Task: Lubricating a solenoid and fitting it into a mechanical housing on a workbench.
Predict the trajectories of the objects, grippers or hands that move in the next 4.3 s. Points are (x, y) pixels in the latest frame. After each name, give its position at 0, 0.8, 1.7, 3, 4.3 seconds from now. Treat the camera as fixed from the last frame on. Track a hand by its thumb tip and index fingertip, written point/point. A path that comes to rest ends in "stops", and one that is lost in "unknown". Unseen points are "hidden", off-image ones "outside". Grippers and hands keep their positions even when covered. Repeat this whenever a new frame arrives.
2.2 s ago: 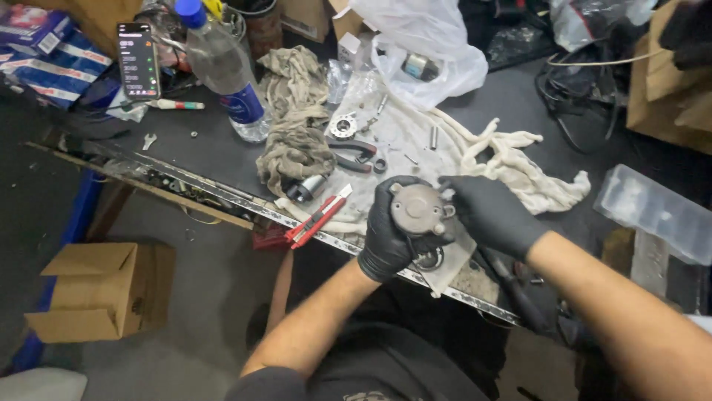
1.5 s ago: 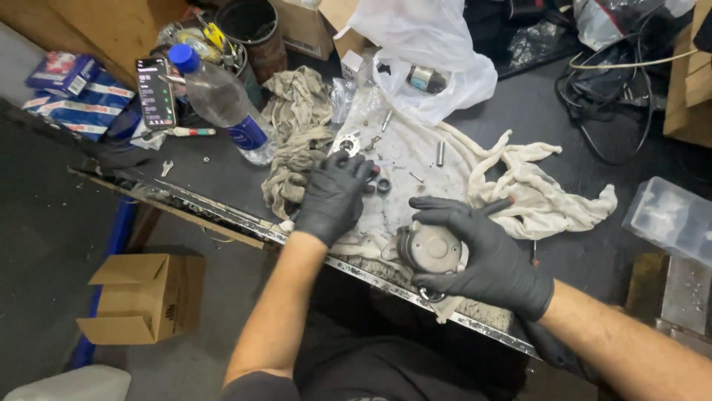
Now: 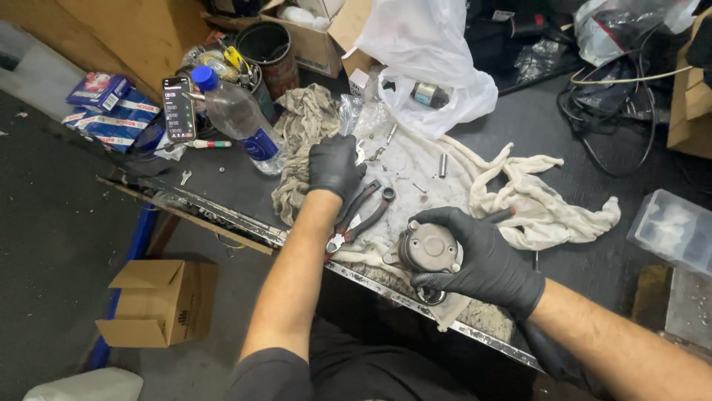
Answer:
round perforated silver plate: (359, 153) (406, 171) stops
small silver bolt: hidden hidden hidden (409, 246) (405, 227)
left hand: (364, 166)/(350, 150) (375, 161)/(377, 160) (406, 252)/(415, 242) (413, 248)/(407, 245) (356, 159)/(353, 160)

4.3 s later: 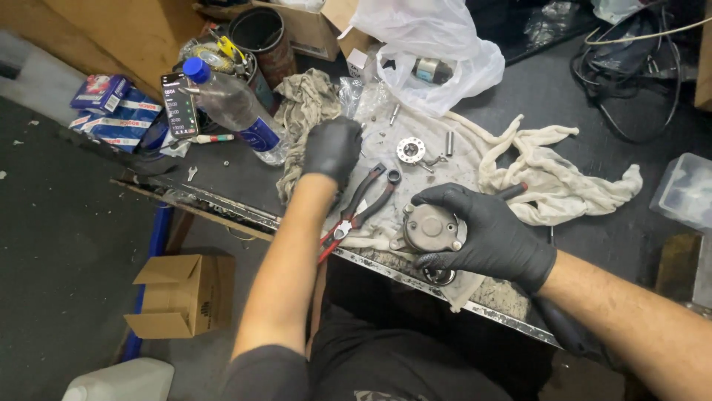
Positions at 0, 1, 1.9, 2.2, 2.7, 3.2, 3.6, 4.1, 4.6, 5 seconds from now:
round grey metal motor housing: (431, 228) (416, 235) (416, 227) stops
slim chrome deep socket: (362, 126) (397, 224) (397, 215) (391, 209) hidden hidden hidden hidden hidden hidden
left hand: (358, 142)/(355, 144) (405, 224)/(400, 215) (403, 220)/(404, 216) (405, 217)/(396, 209) (402, 217)/(384, 207) (400, 215)/(383, 204) (394, 218)/(378, 207) (397, 216)/(379, 205) (383, 211)/(389, 207) (407, 212)/(381, 203)
right hand: (417, 261)/(417, 196) (401, 267)/(401, 205) (401, 257)/(404, 195) (398, 252)/(403, 192) stops

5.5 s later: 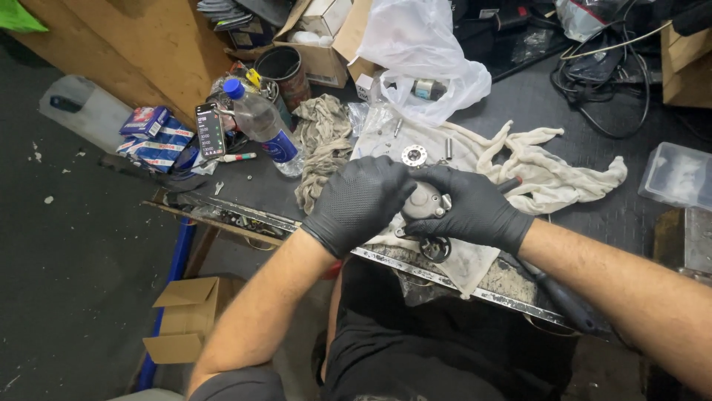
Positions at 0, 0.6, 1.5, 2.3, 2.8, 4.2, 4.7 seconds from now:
round grey metal motor housing: (422, 200) (423, 198) (425, 206) (426, 207) (435, 215) (427, 206) (432, 210)
slim chrome deep socket: hidden hidden (346, 135) (387, 173) (418, 200) (424, 182) hidden
left hand: (405, 190)/(394, 182) (398, 198)/(387, 187) (356, 144)/(357, 135) (392, 142)/(391, 139) (435, 199)/(433, 193) (421, 186)/(436, 160) (436, 191)/(434, 178)
right hand: (407, 224)/(409, 172) (408, 224)/(409, 172) (414, 236)/(412, 181) (414, 238)/(410, 181) (411, 241)/(407, 190) (413, 233)/(414, 181) (412, 231)/(411, 185)

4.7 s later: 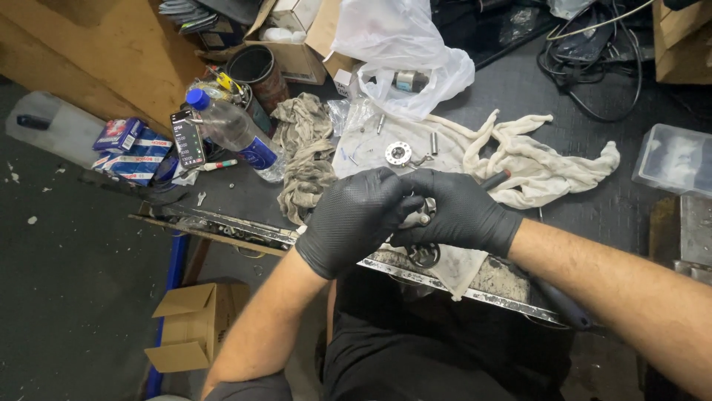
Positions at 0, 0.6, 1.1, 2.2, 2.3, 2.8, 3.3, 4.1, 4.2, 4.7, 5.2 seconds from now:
round grey metal motor housing: (414, 215) (422, 212) (423, 210) (422, 210) (422, 209) (422, 210) (422, 210) (408, 214) (406, 213) (397, 208) (403, 216)
left hand: (412, 199)/(409, 185) (421, 216)/(411, 188) (435, 233)/(431, 180) (429, 218)/(411, 184) (424, 212)/(400, 182) (426, 227)/(413, 179) (425, 229)/(421, 183) (420, 201)/(415, 196) (412, 198)/(410, 192) (411, 203)/(399, 178) (421, 222)/(410, 181)
right hand: (394, 238)/(391, 189) (398, 236)/(402, 197) (398, 232)/(411, 195) (398, 233)/(404, 195) (396, 232)/(405, 198) (401, 233)/(406, 197) (400, 232)/(404, 194) (405, 219)/(387, 150) (401, 196)/(386, 159) (391, 195)/(389, 184) (397, 192)/(399, 182)

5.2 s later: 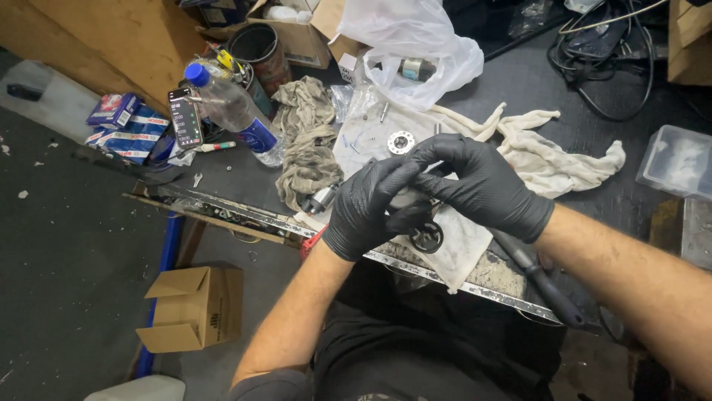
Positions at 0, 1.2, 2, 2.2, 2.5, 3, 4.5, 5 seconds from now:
round grey metal motor housing: (408, 202) (411, 201) (411, 200) (411, 199) (409, 199) (407, 198) (410, 190) (404, 187)
ratchet wrench with black and red handle: (503, 171) (503, 171) (503, 171) (503, 171) (503, 171) (503, 171) (503, 171) (450, 187)
left hand: (425, 209)/(417, 166) (435, 205)/(429, 161) (433, 204)/(430, 157) (431, 202)/(428, 157) (430, 201)/(427, 158) (425, 199)/(422, 155) (434, 205)/(419, 149) (429, 203)/(411, 147)
right hand: (404, 176)/(406, 167) (408, 183)/(411, 169) (406, 183)/(411, 168) (402, 180)/(411, 166) (405, 183)/(409, 172) (403, 178)/(407, 165) (459, 175)/(459, 158) (453, 191)/(455, 186)

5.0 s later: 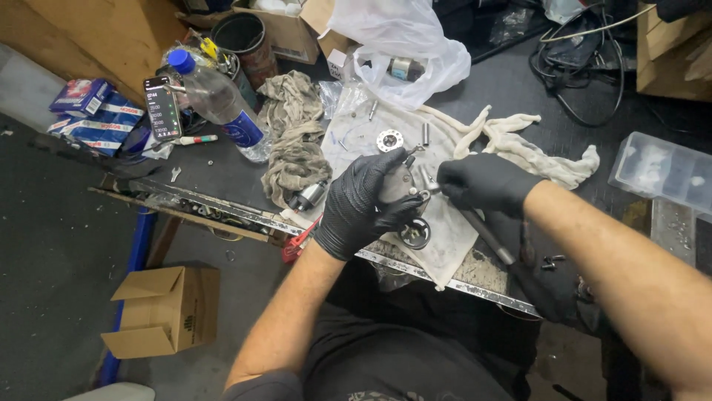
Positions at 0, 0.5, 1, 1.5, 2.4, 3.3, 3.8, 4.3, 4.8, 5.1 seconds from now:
round grey metal motor housing: (397, 187) (403, 186) (404, 186) (403, 188) (399, 179) (409, 203) (401, 203) (412, 201) stops
slim chrome deep socket: (424, 178) (424, 178) (424, 178) (428, 188) (397, 180) hidden hidden hidden hidden hidden
ratchet wrench with black and red handle: (442, 187) (441, 156) (445, 168) (439, 175) (457, 159) (428, 175) (429, 184) (407, 172) (412, 174) (408, 182)
left hand: (421, 204)/(405, 147) (428, 203)/(415, 153) (430, 203)/(416, 154) (429, 204)/(415, 154) (420, 177)/(409, 145) (415, 175)/(419, 177) (411, 175)/(419, 172) (418, 183)/(414, 191) (413, 182)/(410, 192) (418, 180)/(412, 192)
right hand: (441, 192)/(442, 187) (437, 156)/(451, 167) (449, 177)/(448, 167) (440, 188)/(440, 178) (434, 147)/(439, 153) (432, 186)/(427, 178) (421, 195)/(425, 193) (425, 163)/(412, 134) (432, 163)/(417, 147) (429, 166)/(411, 153)

